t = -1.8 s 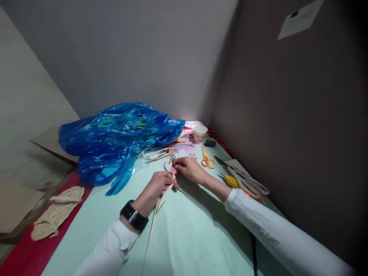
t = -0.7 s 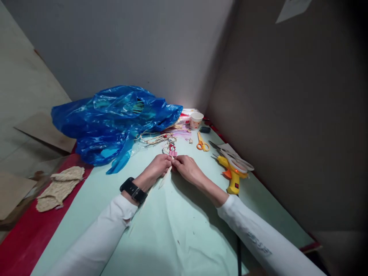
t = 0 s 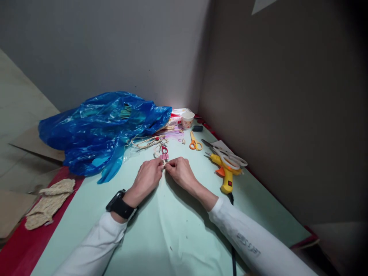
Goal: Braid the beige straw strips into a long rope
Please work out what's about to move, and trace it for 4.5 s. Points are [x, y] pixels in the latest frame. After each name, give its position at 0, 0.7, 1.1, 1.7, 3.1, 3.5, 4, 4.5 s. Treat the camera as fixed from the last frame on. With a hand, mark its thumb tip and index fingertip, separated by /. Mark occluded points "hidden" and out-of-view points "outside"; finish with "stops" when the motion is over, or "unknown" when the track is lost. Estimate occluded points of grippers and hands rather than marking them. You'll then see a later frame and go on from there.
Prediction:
left hand: [162, 165]/[165, 171] [172, 180]/[174, 182] [169, 164]/[166, 171] [169, 168]/[165, 173] [163, 170]/[161, 179] [171, 175]/[174, 182] [167, 164]/[167, 171] [169, 171]/[165, 175]
right hand: [169, 166]/[167, 175] [164, 165]/[162, 171] [167, 166]/[162, 171] [174, 168]/[172, 169] [169, 168]/[170, 176] [169, 168]/[164, 170] [169, 168]/[167, 172] [171, 172]/[168, 172]

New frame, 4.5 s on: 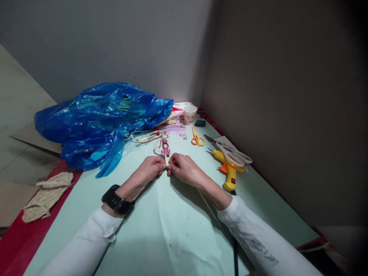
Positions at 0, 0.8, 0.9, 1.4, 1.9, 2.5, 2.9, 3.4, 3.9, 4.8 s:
left hand: [169, 166]/[165, 171] [167, 167]/[163, 171] [166, 168]/[162, 171] [169, 169]/[161, 171] [165, 167]/[162, 177] [172, 176]/[172, 182] [172, 162]/[168, 166] [173, 168]/[171, 170] [172, 162]/[172, 163] [167, 168]/[166, 169]
right hand: [171, 167]/[168, 168] [173, 171]/[170, 170] [169, 177]/[166, 172] [172, 161]/[170, 162] [170, 165]/[172, 173] [167, 164]/[166, 170] [169, 163]/[167, 168] [172, 166]/[168, 172] [170, 165]/[168, 169] [138, 126]/[136, 126]

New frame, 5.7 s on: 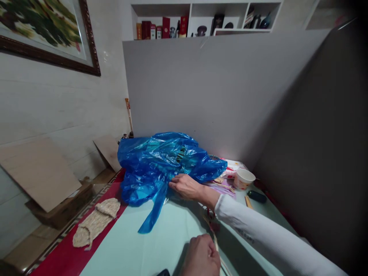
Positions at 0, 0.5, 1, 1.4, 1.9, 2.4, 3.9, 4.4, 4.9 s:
beige straw braid with loose strands: [216, 242] [217, 250] [217, 250] [217, 250] [217, 247] [217, 247] [216, 248] [216, 249] [216, 252]
wide beige husk leaf: hidden hidden hidden hidden hidden hidden [196, 158] [201, 161] [236, 172]

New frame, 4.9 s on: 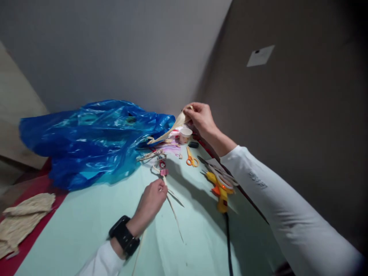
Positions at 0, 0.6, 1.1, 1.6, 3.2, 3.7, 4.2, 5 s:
beige straw braid with loose strands: [166, 188] [169, 192] [167, 195] [168, 195] [168, 194] [168, 191] [167, 190] [169, 194]
wide beige husk leaf: [174, 127] [270, 158] [210, 142] [180, 134] [140, 113] stops
long narrow beige straw strip: hidden [253, 240] [168, 212] [161, 188] [166, 173] [185, 177] [193, 188] [180, 195]
left hand: [166, 187]/[165, 193] [170, 186]/[171, 193] [168, 193]/[168, 181] [166, 191]/[173, 190] [171, 182]/[172, 192] [175, 186]/[175, 191] stops
right hand: [185, 111]/[183, 113] [276, 88]/[272, 86] unknown

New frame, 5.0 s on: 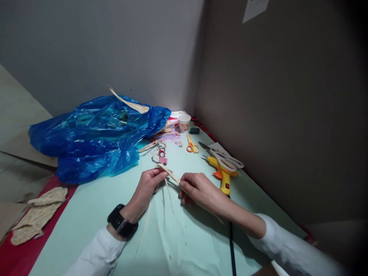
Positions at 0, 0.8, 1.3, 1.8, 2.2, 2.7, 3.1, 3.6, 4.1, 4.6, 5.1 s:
long narrow beige straw strip: [176, 181] [180, 203] [181, 201] [175, 208] [171, 208] [170, 204] [158, 205] [156, 211] [156, 213] [156, 213] [154, 215]
large white-handled scissors: [222, 157] [222, 157] [222, 157] [222, 157] [222, 157] [222, 157] [222, 157] [220, 156] [218, 156] [219, 151] [201, 172]
left hand: [169, 172]/[170, 178] [170, 175]/[168, 179] [170, 176]/[166, 181] [169, 176]/[164, 181] [168, 176]/[163, 181] [170, 175]/[167, 180] stops
right hand: [181, 182]/[182, 194] [174, 176]/[176, 183] [206, 188]/[207, 194] unknown

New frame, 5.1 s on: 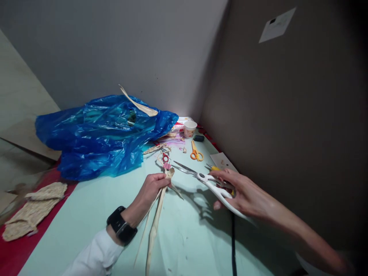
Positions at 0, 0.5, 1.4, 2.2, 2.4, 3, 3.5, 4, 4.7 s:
long narrow beige straw strip: [155, 222] [156, 223] [156, 221] [151, 222] [151, 222] [154, 218] [153, 215] [218, 200] [203, 212]
large white-handled scissors: [208, 182] [194, 185] [200, 180] [194, 185] [194, 185] [223, 161] [226, 163] stops
left hand: [172, 180]/[170, 188] [171, 180]/[171, 185] [172, 179]/[170, 187] [174, 177]/[177, 180] [174, 177]/[177, 178] [174, 177]/[174, 182] [173, 177]/[173, 185] [172, 177]/[173, 177] [172, 177]/[169, 177]
right hand: [211, 203]/[207, 178] [193, 198]/[195, 181] [202, 187]/[197, 184] [194, 195]/[195, 183] [193, 194]/[194, 186] [228, 164]/[227, 164] [172, 174]/[172, 180] [187, 164]/[191, 167] [175, 178]/[174, 188]

